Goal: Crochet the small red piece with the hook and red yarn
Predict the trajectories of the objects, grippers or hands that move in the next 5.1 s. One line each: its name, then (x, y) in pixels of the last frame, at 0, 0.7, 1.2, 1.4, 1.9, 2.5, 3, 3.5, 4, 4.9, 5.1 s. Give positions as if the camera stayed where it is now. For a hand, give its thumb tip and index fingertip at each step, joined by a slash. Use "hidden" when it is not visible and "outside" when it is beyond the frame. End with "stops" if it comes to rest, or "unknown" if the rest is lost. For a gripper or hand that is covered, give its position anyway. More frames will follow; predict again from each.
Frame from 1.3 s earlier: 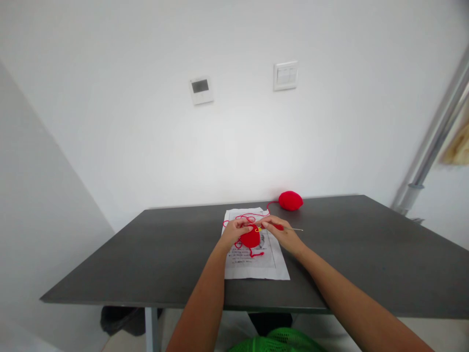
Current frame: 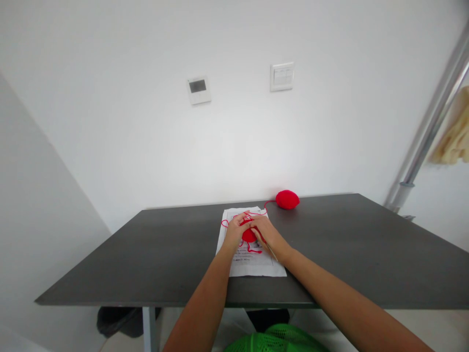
small red crochet piece: (249, 236) (244, 238) (242, 239) (242, 238) (241, 238) (237, 241) (237, 241) (238, 238) (238, 238) (235, 240) (239, 240)
left hand: (254, 223)/(251, 211) (252, 228)/(255, 216) (250, 229)/(254, 215) (248, 228)/(253, 214) (250, 226)/(252, 214) (248, 232)/(253, 222) (246, 231)/(251, 222) (246, 228)/(250, 215) (245, 228)/(249, 214) (244, 231)/(247, 222) (247, 230)/(250, 221)

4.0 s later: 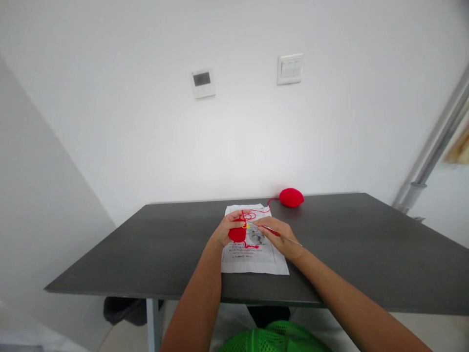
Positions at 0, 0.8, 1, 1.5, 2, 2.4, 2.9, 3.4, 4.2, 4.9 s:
small red crochet piece: (237, 235) (235, 236) (239, 236) (247, 238) (248, 234) stops
crochet hook with red grip: (274, 233) (279, 222) (279, 221) (277, 228) (276, 226) (277, 222) (282, 221) (281, 224) stops
left hand: (245, 225)/(250, 211) (244, 227)/(247, 219) (247, 227)/(250, 218) (256, 229)/(257, 213) (256, 227)/(256, 213) (253, 224)/(253, 214) stops
right hand: (260, 230)/(254, 226) (263, 220)/(262, 224) (264, 218)/(261, 220) (258, 224)/(261, 225) (259, 223)/(256, 222) (259, 221)/(258, 221) (265, 220)/(261, 221) (263, 223)/(258, 224) stops

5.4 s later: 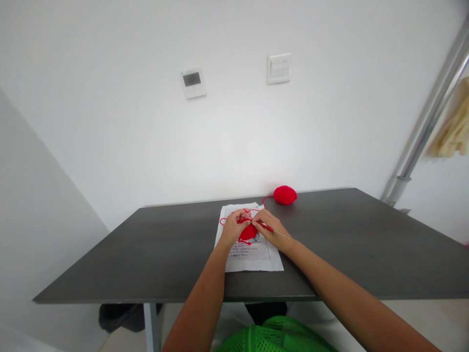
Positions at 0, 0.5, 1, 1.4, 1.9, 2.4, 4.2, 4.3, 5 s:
crochet hook with red grip: (267, 227) (270, 230) (261, 236) (265, 229) (270, 222) (273, 220) (263, 235) stops

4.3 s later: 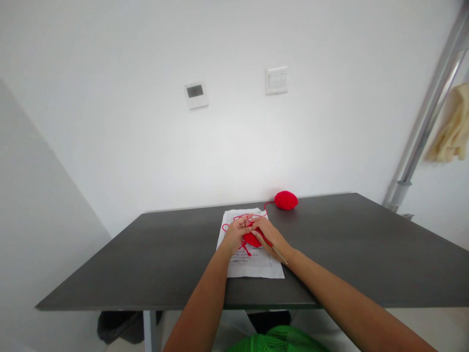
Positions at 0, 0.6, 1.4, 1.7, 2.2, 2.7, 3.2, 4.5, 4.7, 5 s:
small red crochet piece: (251, 239) (251, 236) (250, 239) (248, 242) (241, 239) (236, 240) (235, 241) (243, 243) stops
crochet hook with red grip: (267, 241) (264, 239) (273, 227) (270, 229) (274, 227) (272, 230) (272, 229) (274, 223) (273, 225) (272, 230)
left hand: (255, 230)/(255, 215) (256, 228)/(255, 215) (254, 231)/(256, 219) (255, 233)/(256, 219) (248, 230)/(251, 217) (245, 232)/(250, 222) (242, 235)/(249, 224) (249, 237)/(250, 231) (251, 237)/(250, 233) (251, 236)/(251, 229)
right hand: (254, 231)/(252, 232) (254, 230)/(250, 231) (256, 225)/(255, 227) (254, 227)/(253, 230) (257, 225)/(255, 226) (255, 230)/(252, 230) (255, 231)/(253, 233) (260, 223)/(259, 226) (257, 225)/(256, 227) (255, 229)/(253, 230)

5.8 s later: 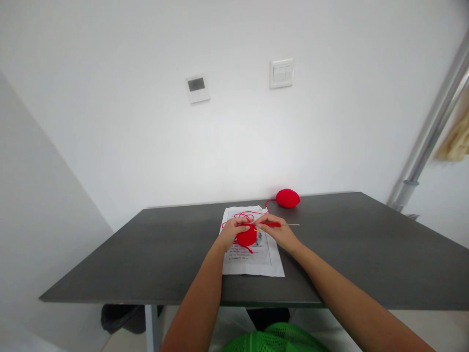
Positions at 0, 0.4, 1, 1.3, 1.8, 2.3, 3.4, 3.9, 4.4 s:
crochet hook with red grip: (274, 224) (276, 222) (276, 225) (276, 226) (270, 229) (266, 231) (267, 231) (268, 226) (275, 221)

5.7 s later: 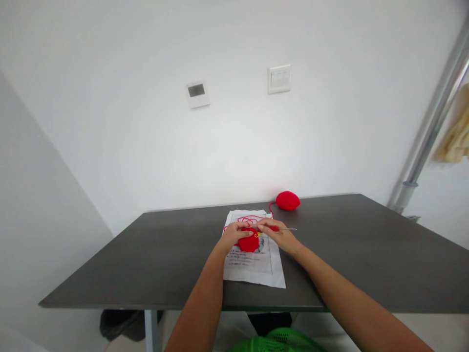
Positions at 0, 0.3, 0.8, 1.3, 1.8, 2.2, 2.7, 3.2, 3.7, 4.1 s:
small red crochet piece: (248, 242) (247, 239) (249, 241) (248, 238) (246, 241) (248, 238) (246, 243) (244, 243) (238, 239) (234, 240)
crochet hook with red grip: (274, 228) (274, 227) (270, 233) (261, 243) (265, 237) (260, 242) (269, 236) (269, 231) stops
left hand: (254, 233)/(254, 229) (254, 230)/(255, 222) (252, 229)/(251, 217) (252, 227)/(252, 216) (250, 231)/(253, 222) (253, 227)/(253, 217) (250, 235)/(254, 226) (251, 234)/(254, 223) (247, 231)/(250, 219) (244, 233)/(248, 222)
right hand: (259, 226)/(255, 229) (259, 225)/(256, 229) (256, 229)/(251, 230) (252, 234)/(249, 236) (254, 232)/(251, 235) (252, 234)/(249, 235) (255, 230)/(252, 234) stops

